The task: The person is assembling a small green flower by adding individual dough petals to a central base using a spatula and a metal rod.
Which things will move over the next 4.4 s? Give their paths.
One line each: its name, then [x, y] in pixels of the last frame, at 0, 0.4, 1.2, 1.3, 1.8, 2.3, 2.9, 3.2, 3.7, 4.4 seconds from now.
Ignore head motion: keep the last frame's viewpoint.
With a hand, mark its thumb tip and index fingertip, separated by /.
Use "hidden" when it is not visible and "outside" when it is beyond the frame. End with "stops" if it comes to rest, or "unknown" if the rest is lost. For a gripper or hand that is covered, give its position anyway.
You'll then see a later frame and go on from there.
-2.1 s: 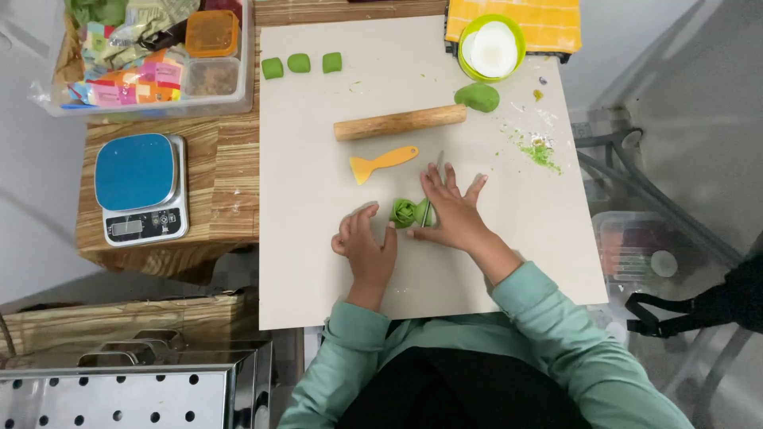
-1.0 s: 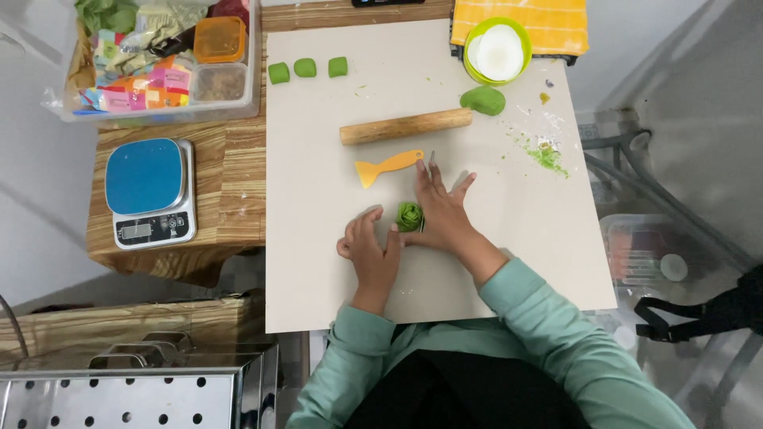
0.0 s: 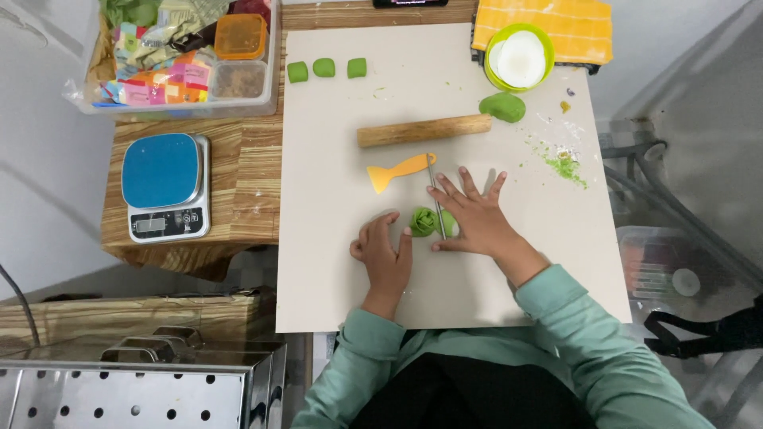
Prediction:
thin metal rod: [436, 198] [434, 199] [429, 203] [429, 203] [431, 203] [443, 197] [453, 201] [459, 205] stops
yellow plastic spatula: [399, 169] [399, 169] [380, 173] [377, 172] stops
left hand: [406, 228]/[398, 216] [408, 229]/[401, 216] [383, 207]/[371, 187] stops
right hand: [429, 249]/[430, 190] [430, 260]/[424, 190] [426, 256]/[419, 191] [426, 254]/[420, 191] [447, 231]/[427, 201] [438, 254]/[431, 200] [429, 248]/[437, 189] [440, 247]/[450, 191] [432, 245]/[443, 187] [431, 235]/[449, 183]

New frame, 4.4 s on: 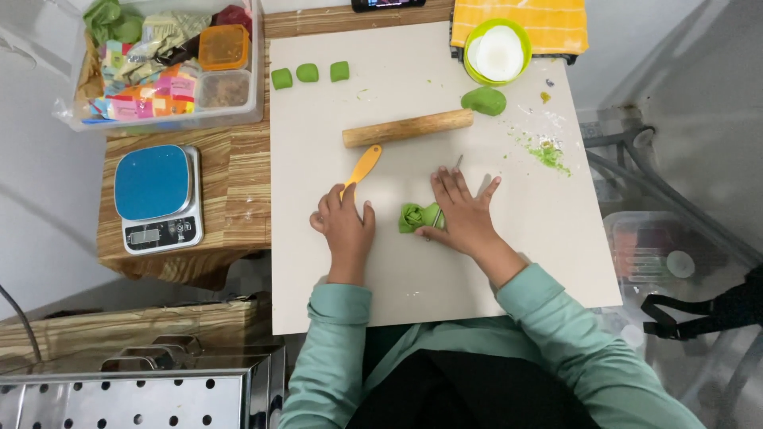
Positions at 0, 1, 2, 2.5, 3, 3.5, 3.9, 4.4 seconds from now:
right hand: [418, 229]/[433, 178] [410, 236]/[436, 172] [404, 241]/[432, 179] [442, 204]/[441, 201] [420, 232]/[425, 185] [409, 234]/[429, 176] [412, 241]/[440, 182] [410, 241]/[442, 182]

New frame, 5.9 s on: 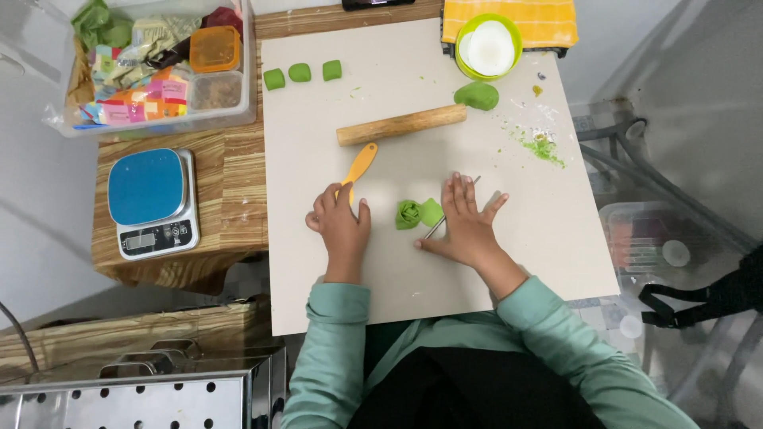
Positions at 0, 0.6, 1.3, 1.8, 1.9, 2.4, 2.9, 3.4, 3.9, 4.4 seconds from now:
thin metal rod: [451, 211] [469, 228] [444, 213] [429, 211] [430, 211] [429, 210] [433, 204] [434, 207] [433, 210] [438, 201]
left hand: [363, 203]/[351, 188] [364, 203]/[351, 188] [366, 201]/[365, 191] [396, 188]/[405, 185] [399, 193]/[405, 191] [403, 195]/[403, 193] [407, 187]/[405, 184] [404, 189]/[402, 188] [401, 195]/[402, 194] [405, 187]/[402, 186]
right hand: [415, 244]/[449, 183] [471, 229]/[466, 225] [453, 213]/[447, 208] [444, 221]/[437, 216] [446, 221]/[438, 218] [446, 221]/[445, 221] [453, 204]/[460, 187] [450, 206]/[461, 182] [446, 214]/[455, 187] [456, 195]/[473, 168]

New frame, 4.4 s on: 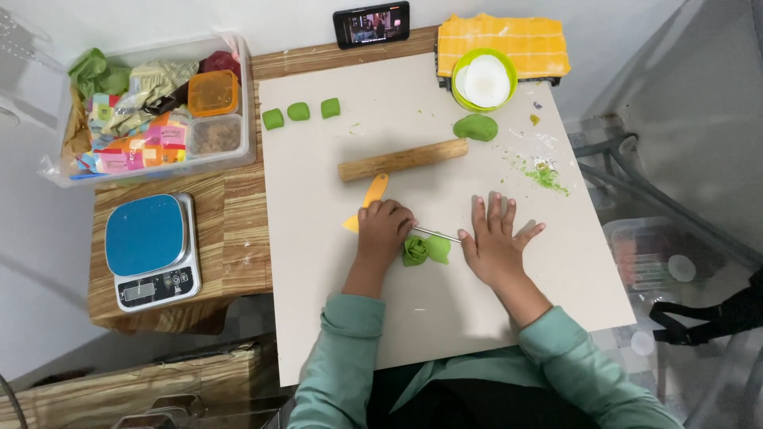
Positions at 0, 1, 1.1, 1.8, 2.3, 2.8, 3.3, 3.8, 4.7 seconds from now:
thin metal rod: [446, 236] [442, 232] [443, 231] [437, 241] [436, 229] [438, 226] [432, 241] [436, 235] [456, 209]
left hand: [411, 222]/[408, 221] [409, 218]/[408, 218] [411, 225]/[411, 221] [402, 228]/[403, 223] [403, 213]/[399, 215] [402, 220]/[403, 218] [399, 232]/[400, 227] [402, 224]/[398, 222] [376, 221]/[354, 206]
right hand: [465, 230]/[480, 201] [464, 236]/[465, 221] [467, 242]/[469, 235] [462, 250]/[468, 252] [470, 227]/[474, 232] [470, 232]/[473, 237] [461, 254]/[467, 256] [465, 238]/[473, 246] [476, 224]/[476, 215]

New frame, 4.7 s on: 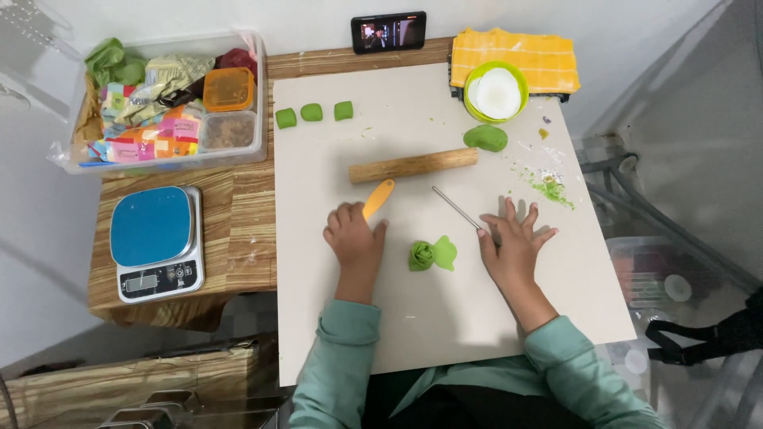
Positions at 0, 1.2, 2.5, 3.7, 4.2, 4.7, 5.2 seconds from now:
yellow plastic spatula: [368, 207] [501, 242] [469, 233] [480, 242] [480, 255] [485, 259] [508, 247]
flat green dough petal: [445, 253] [445, 253] [446, 256] [446, 258] [444, 259] [446, 259] [464, 250]
left hand: [383, 225]/[362, 208] [436, 245]/[437, 227] [400, 232]/[401, 223] [414, 280]/[420, 257] [434, 284]/[434, 259] [454, 262]/[440, 266] [437, 264]/[437, 266]
right hand: [483, 232]/[483, 223] [506, 234]/[503, 227] [467, 228]/[477, 220] [479, 233]/[484, 223] [478, 250]/[487, 241] [484, 252]/[496, 245] [512, 238]/[524, 231]

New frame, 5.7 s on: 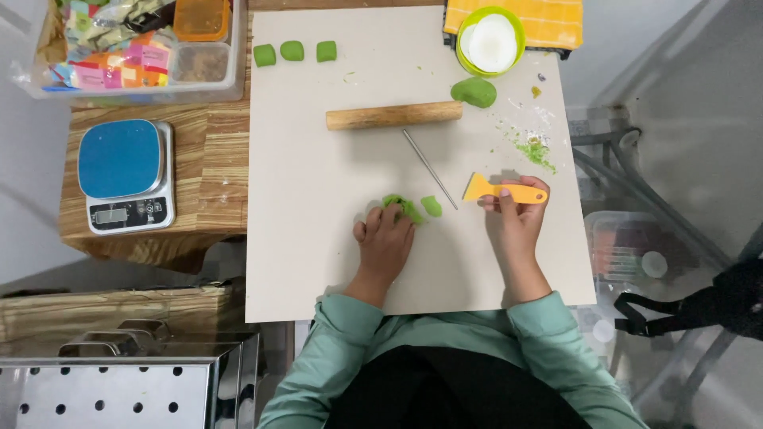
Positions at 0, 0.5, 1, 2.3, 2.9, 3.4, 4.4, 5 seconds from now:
left hand: [408, 224]/[405, 227] [411, 226]/[408, 226] [421, 217]/[411, 224] [399, 214]/[400, 227] [390, 220]/[392, 232] [389, 224]/[387, 231] [390, 225]/[379, 218] [396, 224]/[379, 204]
right hand: [504, 191]/[521, 179] [511, 199]/[523, 190] [498, 208]/[515, 195] [420, 216]/[416, 210] [411, 211]/[411, 209] [411, 211]/[412, 207] [434, 195]/[435, 194] [442, 205]/[435, 195]

